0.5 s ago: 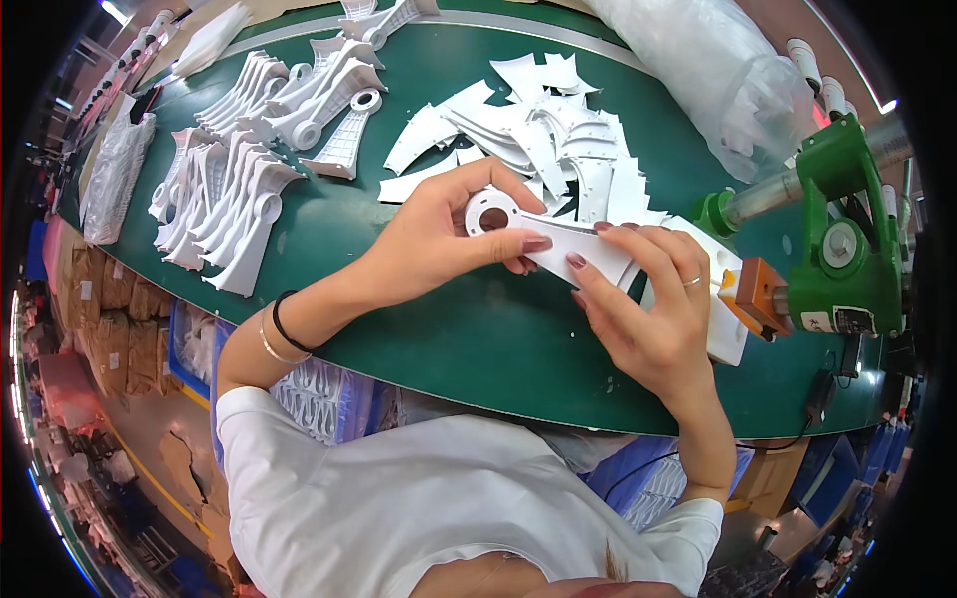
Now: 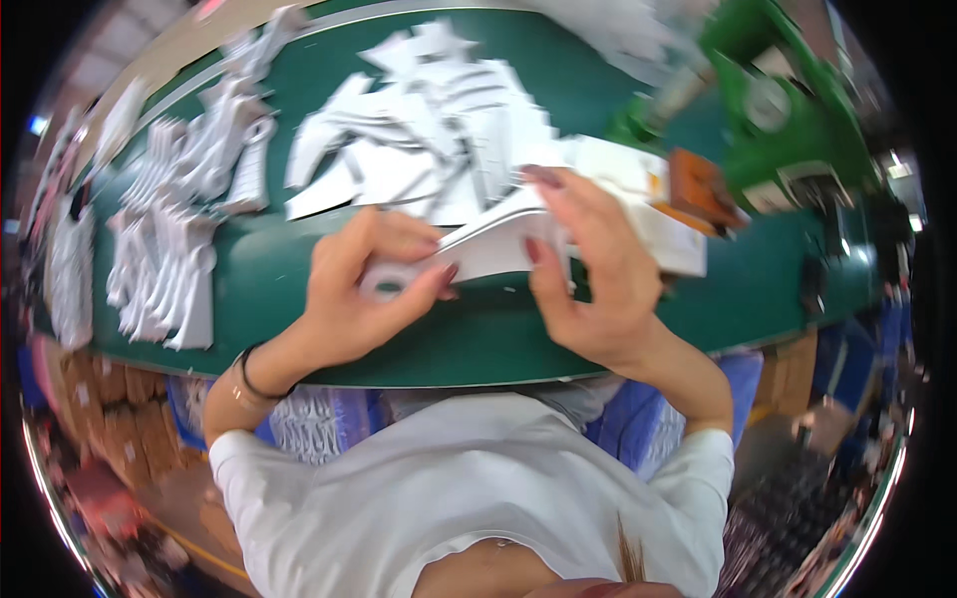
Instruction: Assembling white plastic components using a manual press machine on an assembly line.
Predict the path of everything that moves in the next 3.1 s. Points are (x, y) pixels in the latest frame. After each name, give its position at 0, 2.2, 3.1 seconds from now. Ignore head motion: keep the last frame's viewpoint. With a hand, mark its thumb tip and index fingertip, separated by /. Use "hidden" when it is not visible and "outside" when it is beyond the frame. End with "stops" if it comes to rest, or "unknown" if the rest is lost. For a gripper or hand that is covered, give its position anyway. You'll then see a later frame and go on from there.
white curved plastic part with ring end: (476, 251) (614, 186) (252, 134)
left hand: (447, 286)/(425, 256) (632, 208)/(619, 168) (275, 124)/(260, 118)

